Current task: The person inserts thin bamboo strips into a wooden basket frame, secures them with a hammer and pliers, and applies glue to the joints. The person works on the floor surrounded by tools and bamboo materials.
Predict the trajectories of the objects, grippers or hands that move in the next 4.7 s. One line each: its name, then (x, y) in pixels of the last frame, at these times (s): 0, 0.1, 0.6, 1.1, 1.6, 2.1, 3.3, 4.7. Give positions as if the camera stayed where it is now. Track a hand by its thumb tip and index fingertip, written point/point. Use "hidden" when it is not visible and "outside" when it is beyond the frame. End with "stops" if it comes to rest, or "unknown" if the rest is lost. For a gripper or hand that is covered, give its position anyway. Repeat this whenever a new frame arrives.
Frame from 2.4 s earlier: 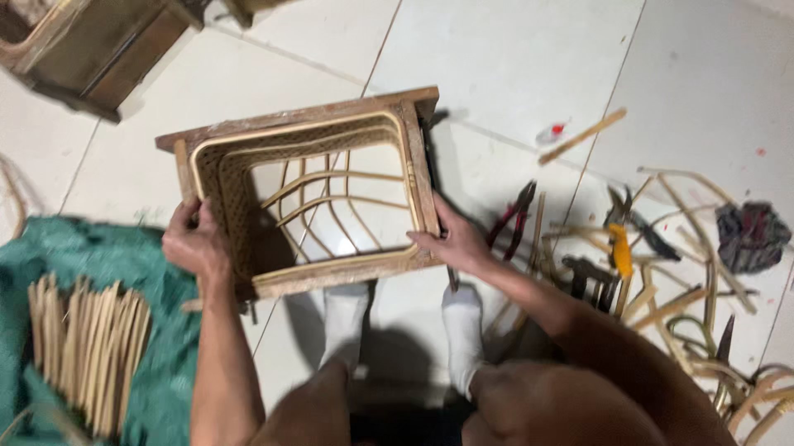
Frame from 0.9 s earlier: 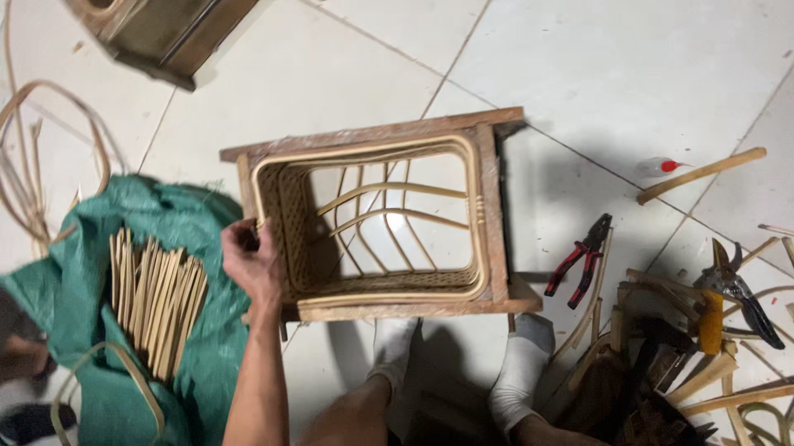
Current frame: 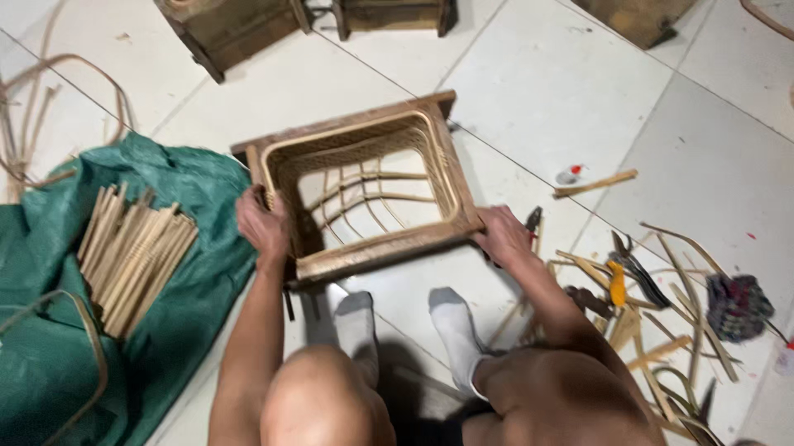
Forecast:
wooden frame with woven basket: (356, 192) (361, 195) (375, 181) (345, 176) (350, 182) (388, 194) (355, 181) (375, 182)
thin bamboo strip: hidden hidden hidden hidden hidden (619, 198) (346, 158) (366, 134)
left hand: (276, 198)/(260, 191) (280, 196)/(266, 191) (298, 178)/(284, 172) (259, 178)/(248, 175) (278, 181)/(269, 171) (292, 193)/(273, 185) (268, 172)/(250, 162) (285, 175)/(267, 169)
right hand: (470, 242)/(470, 214) (479, 246)/(475, 219) (500, 273)/(516, 251) (573, 293)/(578, 284) (560, 268)/(564, 267) (584, 202)/(581, 208) (278, 142)/(260, 137) (486, 207)/(493, 184)

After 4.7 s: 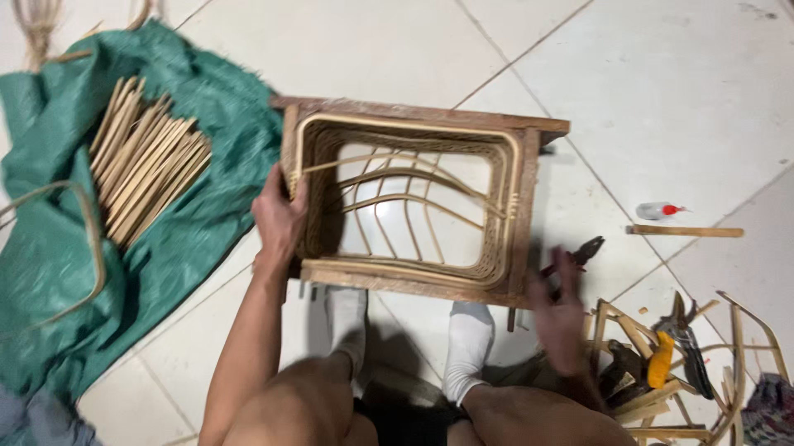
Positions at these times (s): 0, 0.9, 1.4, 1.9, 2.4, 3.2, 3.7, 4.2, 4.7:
wooden frame with woven basket: (409, 201) (380, 182) (377, 167) (407, 199) (431, 199) (427, 194) (434, 183) (415, 177) (423, 178)
hammer: (618, 369) (618, 369) (618, 369) (626, 373) (698, 319) (344, 236) (302, 271) (341, 119) (316, 81)
left hand: (303, 178)/(282, 163) (292, 186)/(287, 176) (279, 182)/(275, 171) (309, 196)/(291, 188) (335, 209)/(313, 203) (314, 213)/(293, 208) (325, 177)/(304, 182) (313, 160)/(280, 141) (315, 163)/(293, 151)
right hand: (537, 279)/(555, 252) (539, 353)/(552, 338) (626, 378)/(626, 377) (595, 369)/(605, 373) (687, 314)/(677, 326) (345, 209)/(328, 233) (316, 287)/(317, 262) (363, 144)/(363, 161) (327, 96)/(341, 116)

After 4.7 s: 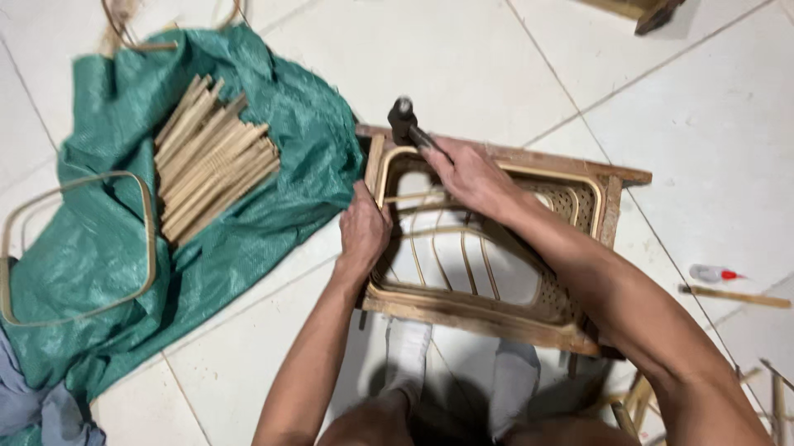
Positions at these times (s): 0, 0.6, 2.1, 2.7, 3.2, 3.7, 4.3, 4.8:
wooden frame with woven basket: (490, 238) (498, 236) (493, 251) (427, 233) (457, 234) (487, 259) (484, 240) (486, 242)
red-handled pliers: (633, 334) (633, 334) (633, 334) (633, 334) (629, 340) (695, 346) (408, 298) (405, 301)
hammer: (419, 136) (404, 211) outside (551, 395) (567, 420) stops
left hand: (384, 205)/(365, 190) (391, 222)/(344, 196) (484, 355)/(480, 316) (343, 329)/(345, 347) (371, 301)/(373, 313) (378, 313)/(375, 332) (369, 303)/(369, 322) (375, 301)/(375, 317)
right hand: (430, 154)/(434, 172) (411, 221)/(409, 209) (570, 387)/(574, 370) (543, 400)/(549, 391) (592, 332)/(618, 337) (648, 374)/(646, 364) (451, 308)/(421, 298) (439, 310)/(417, 296)

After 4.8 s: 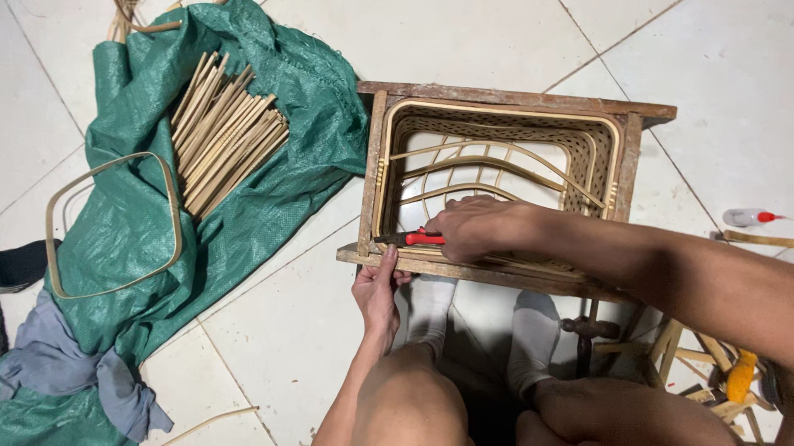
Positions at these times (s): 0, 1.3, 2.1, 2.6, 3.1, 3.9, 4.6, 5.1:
wooden frame with woven basket: (499, 186) (500, 242) (459, 171) (484, 202) (518, 224) (472, 199) (506, 202) (478, 209)
red-handled pliers: (416, 238) (685, 305) (649, 249) stops
thin bamboo strip: hidden hidden outside outside outside (511, 151) (497, 160) (520, 208)
left hand: (390, 250)/(390, 266) (404, 257)/(373, 241) (374, 216)/(355, 188) (472, 310)/(472, 259) (471, 271)/(465, 242) (374, 199)/(344, 181) (372, 213)/(374, 180) (371, 219)/(329, 181)
right hand: (451, 248)/(429, 239) (650, 303)/(662, 313) outside (790, 383)/outside outside (396, 162)/(373, 146) (394, 202)/(381, 197) (415, 201)/(420, 155)

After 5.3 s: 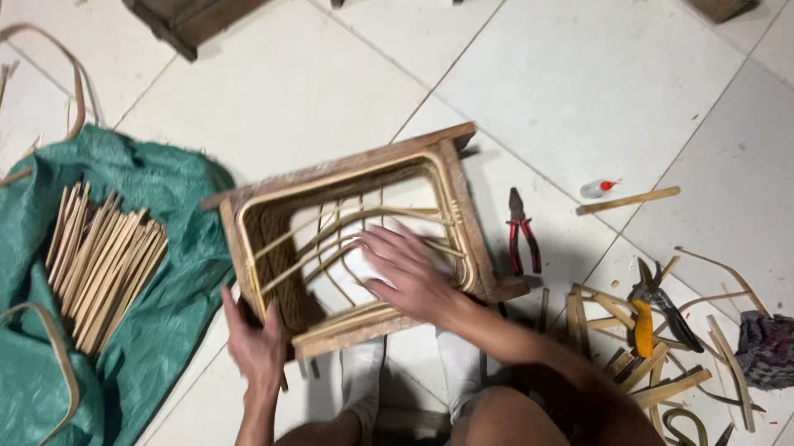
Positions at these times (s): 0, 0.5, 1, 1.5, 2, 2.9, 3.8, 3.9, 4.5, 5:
wooden frame with woven basket: (354, 245) (348, 230) (358, 235) (351, 233) (357, 230) (360, 222) (332, 208) (328, 207) (325, 216) (331, 217)
red-handled pliers: (521, 230) (521, 230) (535, 196) (439, 206) (440, 202) (467, 193) (558, 216) stops
yellow and black pruning shears: (654, 307) (654, 307) (654, 307) (654, 307) (654, 307) (654, 307) (654, 307) (654, 307) (605, 262) (651, 202)
left hand: (275, 295)/(215, 276) (421, 151)/(390, 113) (424, 148)/(401, 105) (425, 144)/(403, 101) (420, 142)/(406, 99) (419, 145)/(383, 129) (376, 306)/(366, 250) (374, 306)/(364, 253) (372, 299)/(355, 269) (377, 301)/(361, 262)
right hand: (367, 278)/(365, 241) (558, 275)/(566, 255) (527, 211)/(540, 210) (434, 211)/(415, 204) (435, 203)/(422, 200) (456, 193)/(442, 200) (557, 293)/(560, 288) (587, 317)/(588, 309) (618, 270)/(632, 270) (660, 270)/(661, 272)

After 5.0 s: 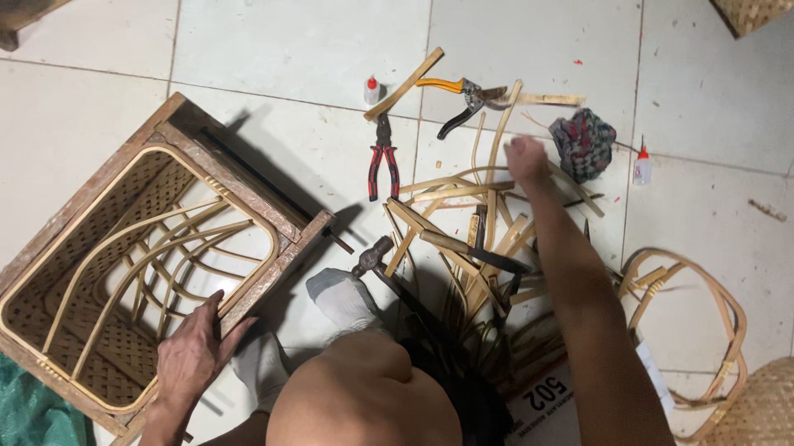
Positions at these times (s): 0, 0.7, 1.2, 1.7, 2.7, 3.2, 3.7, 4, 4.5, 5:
wooden frame with woven basket: (139, 275) (139, 272) (166, 267) (150, 282) (183, 278) (180, 270) (134, 294) (216, 255) (195, 268) (199, 276)
thin bamboo strip: hidden hidden (452, 195) outside (69, 310) (98, 300) (78, 312) (102, 289) stops
wide flat bamboo strip: (406, 84) (522, 112) (515, 103) stops
left hand: (250, 322)/(213, 297) (256, 320)/(221, 297) (257, 324)/(214, 309) (137, 377)/(75, 395) (109, 407)/(64, 413) (112, 403)/(76, 397) (63, 351)/outside (178, 182)/(137, 173) (175, 184)/(134, 198) (180, 181)/(142, 198)
right hand: (500, 145)/(505, 146) (515, 190)/(517, 178) (446, 193)/(442, 187) (34, 270)/outside (84, 379)/(81, 381) (119, 368)/(116, 363) (170, 325)/(130, 302) (321, 235)/(304, 221) (440, 230)/(443, 222) (454, 237)/(458, 231)

